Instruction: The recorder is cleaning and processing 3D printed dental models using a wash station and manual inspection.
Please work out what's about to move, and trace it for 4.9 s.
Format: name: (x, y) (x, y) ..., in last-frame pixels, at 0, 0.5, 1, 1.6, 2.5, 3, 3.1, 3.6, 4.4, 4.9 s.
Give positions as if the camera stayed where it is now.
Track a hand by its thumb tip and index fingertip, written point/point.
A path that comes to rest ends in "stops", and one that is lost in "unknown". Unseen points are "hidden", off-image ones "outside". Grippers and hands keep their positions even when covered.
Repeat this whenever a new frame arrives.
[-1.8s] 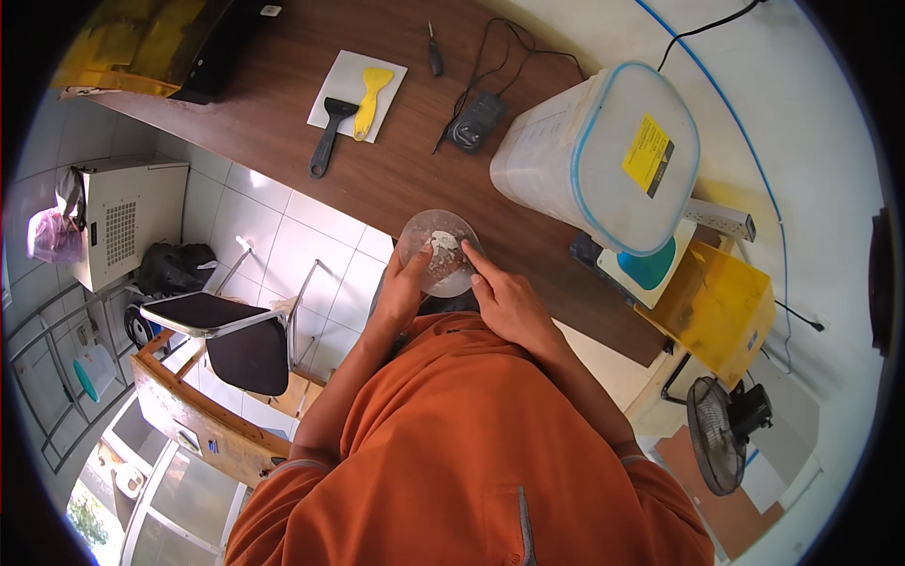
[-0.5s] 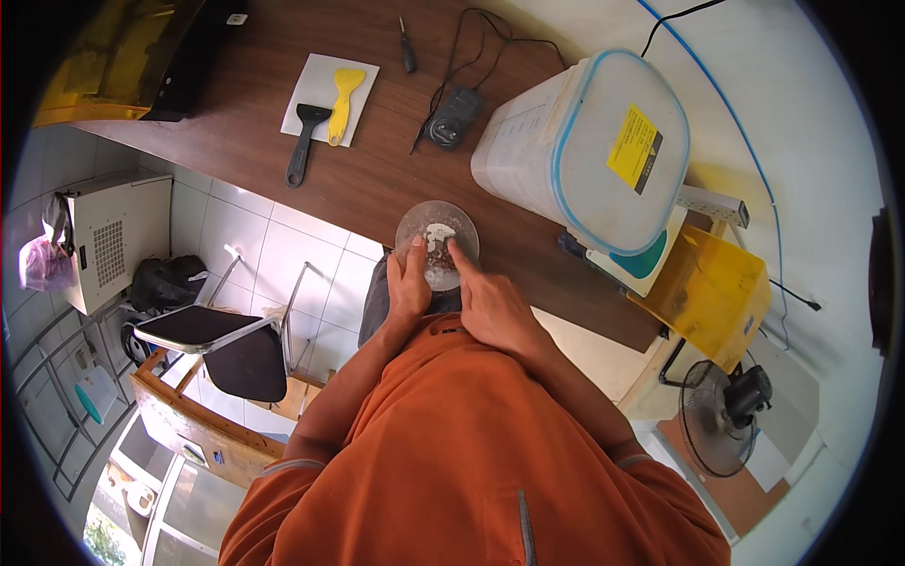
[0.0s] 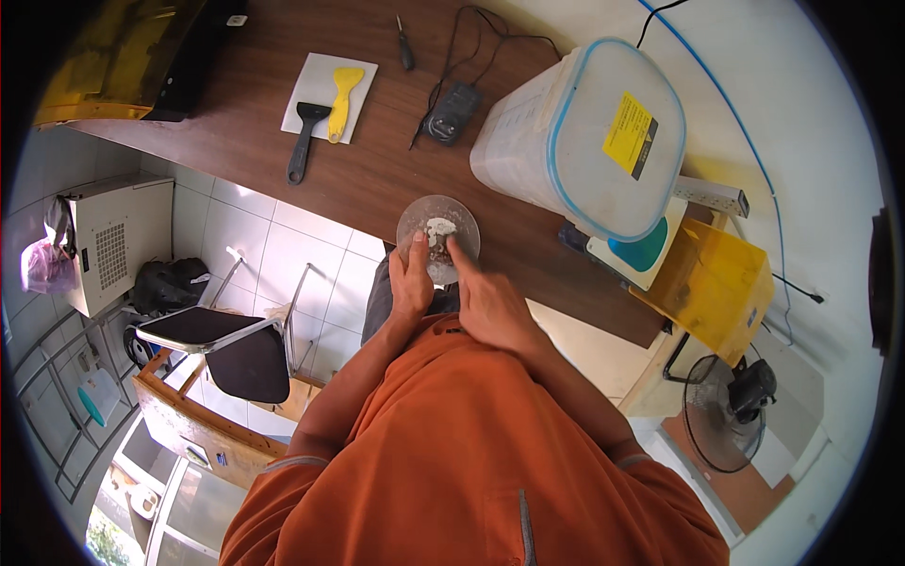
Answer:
clear plastic funnel with white residue: (437, 239) (435, 236) (436, 241) (422, 233) (425, 249) (461, 282) (467, 283) (478, 289) (476, 288) (431, 250)
small dark metal scraper: (445, 249) (451, 235) (449, 238) (441, 263) (440, 271) (470, 298) (476, 299) (490, 309) (491, 310) (489, 262)
left hand: (416, 234)/(425, 233) (417, 232)/(424, 230) (411, 214)/(436, 213) (387, 216)/(393, 189) (381, 227)/(428, 225) (407, 248)/(462, 252) (413, 253)/(467, 254) (426, 266)/(479, 261) (429, 268)/(475, 257) (392, 255)/(418, 239)
right hand: (462, 282)/(456, 239) (462, 260)/(456, 221) (462, 259)/(446, 220) (450, 287)/(439, 247) (455, 298)/(441, 261) (489, 328)/(473, 296) (494, 333)/(480, 299) (510, 342)/(492, 308) (506, 343)/(488, 303) (497, 298)/(491, 255)

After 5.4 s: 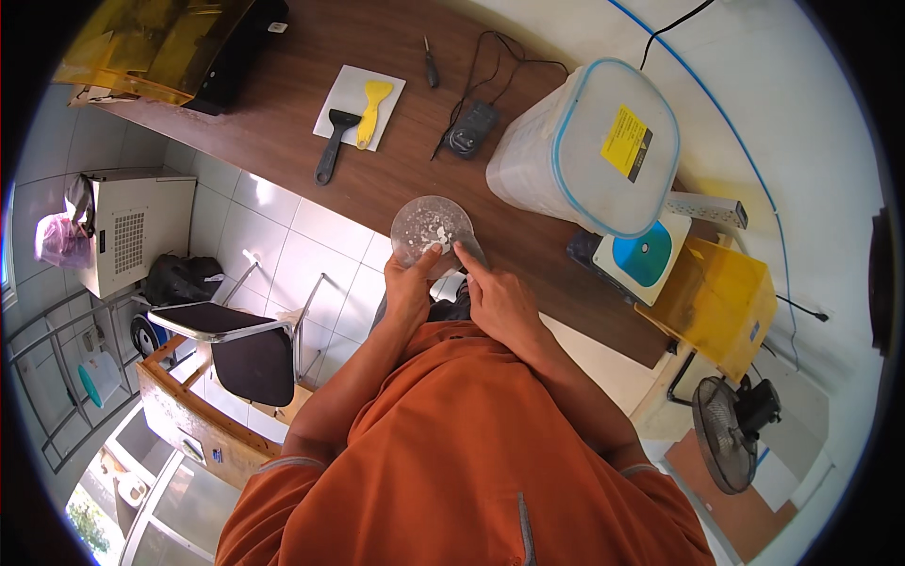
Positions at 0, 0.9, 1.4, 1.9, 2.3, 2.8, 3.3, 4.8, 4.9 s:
left hand: (435, 246)/(430, 237) (440, 233)/(441, 225) (441, 236)/(444, 229) stops
right hand: (470, 281)/(459, 246) (469, 279)/(461, 237) (471, 287)/(461, 239) (467, 288)/(463, 238) (471, 281)/(463, 234) (469, 282)/(460, 237) (467, 285)/(460, 237) (452, 284)/(456, 238) (452, 285)/(456, 238)

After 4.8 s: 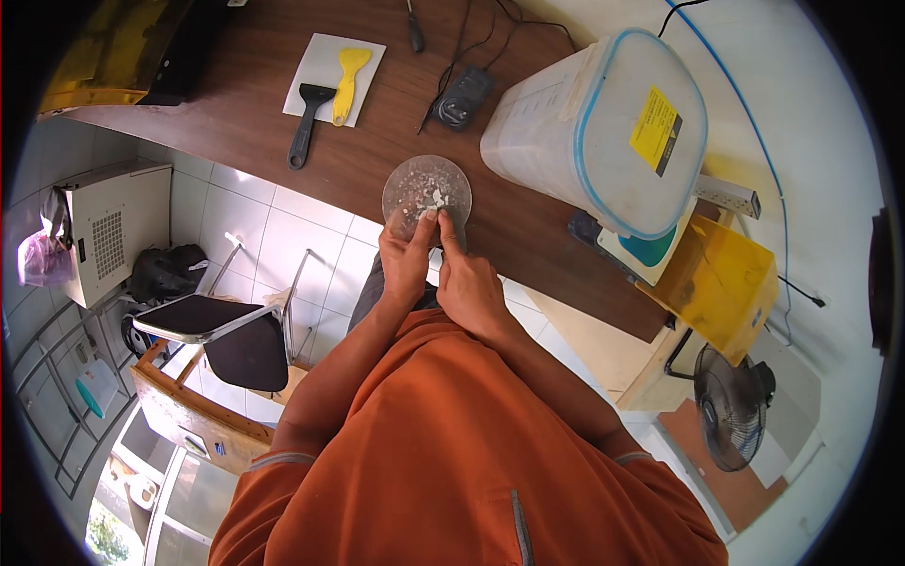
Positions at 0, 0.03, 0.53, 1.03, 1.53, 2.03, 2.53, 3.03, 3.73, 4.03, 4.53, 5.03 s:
clear plastic funnel with white residue: (427, 198) (426, 198) (426, 198) (426, 198) (427, 201) (426, 202) (424, 199) (423, 205) (430, 216) stops
small dark metal scraper: (455, 226) (454, 226) (449, 208) (458, 229) (452, 202) (468, 229) (463, 224) (462, 222) (466, 228) (470, 226) (465, 229) (464, 232)
right hand: (444, 265)/(446, 215) (444, 266)/(446, 215) (442, 247)/(443, 197) (452, 263)/(445, 214) (442, 238)/(444, 191) (462, 263)/(453, 217) (458, 260)/(455, 212) (458, 254)/(458, 211) (454, 260)/(460, 215) (454, 255)/(460, 214) (450, 259)/(457, 217) (441, 266)/(458, 219)

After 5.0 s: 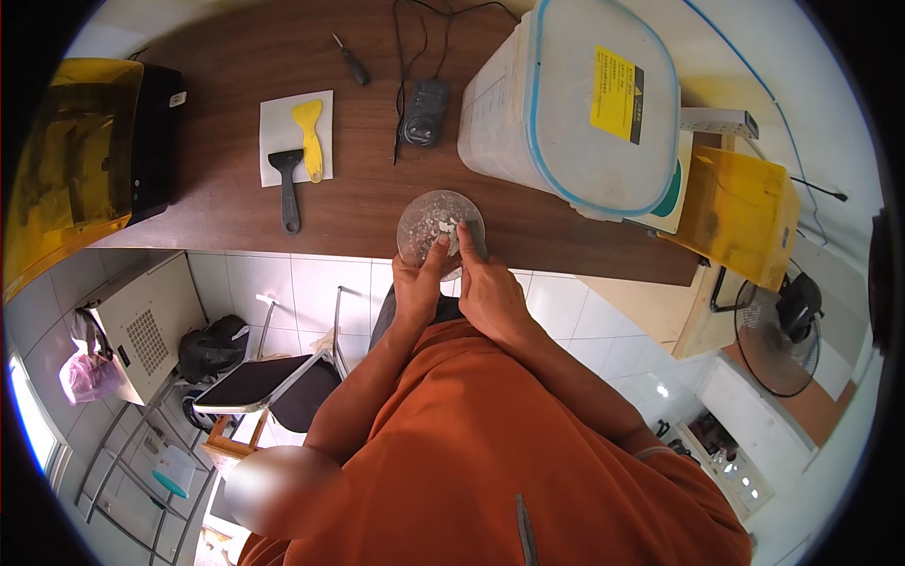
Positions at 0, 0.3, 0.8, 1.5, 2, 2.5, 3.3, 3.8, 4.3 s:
right hand: (462, 275)/(464, 225) (455, 274)/(463, 222) (467, 254)/(470, 213) (461, 266)/(461, 221) (464, 259)/(463, 215) (466, 265)/(463, 220) (459, 251)/(461, 209) stops

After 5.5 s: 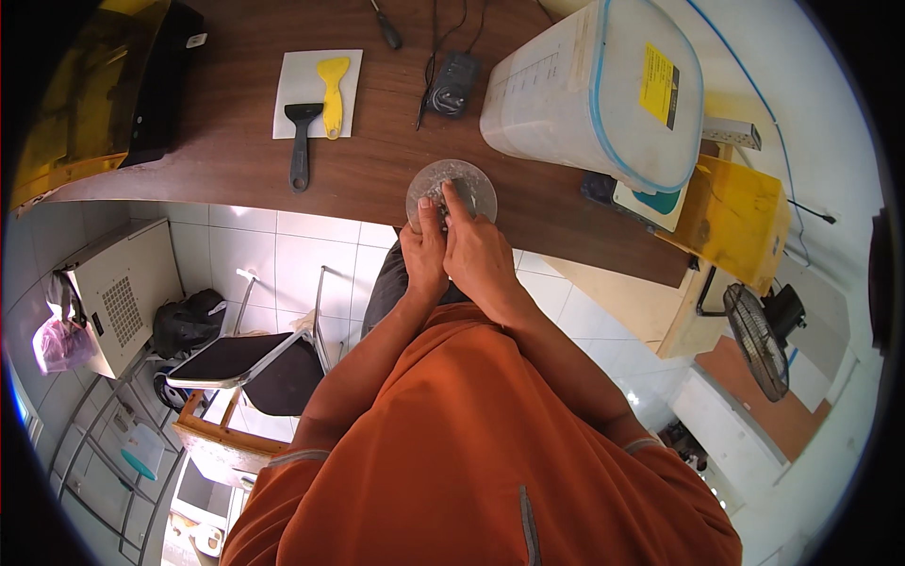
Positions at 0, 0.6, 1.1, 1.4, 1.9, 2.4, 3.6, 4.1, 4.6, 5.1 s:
clear plastic funnel with white residue: (451, 201) (451, 202) (451, 200) (448, 201) (446, 201) (436, 202) (431, 181) (432, 184) (431, 183) (429, 202)
small dark metal scraper: (461, 195) (464, 208) (463, 200) (460, 201) (496, 215) (508, 204) (472, 201) (469, 210) (471, 208) (465, 214)
left hand: (426, 200)/(454, 221) (426, 199)/(452, 216) (427, 199)/(450, 216) (429, 202)/(450, 220) (422, 192)/(450, 194) (404, 195)/(432, 190) (432, 189)/(430, 172) (427, 183)/(434, 180) (425, 185)/(440, 186) (413, 201)/(432, 185)
right hand: (452, 228)/(453, 189) (455, 231)/(457, 195) (451, 224)/(453, 189) (451, 233)/(452, 195) (489, 224)/(491, 186) (497, 220)/(501, 174) (467, 231)/(459, 189) (466, 234)/(462, 196) (467, 238)/(462, 198) (464, 232)/(464, 190)

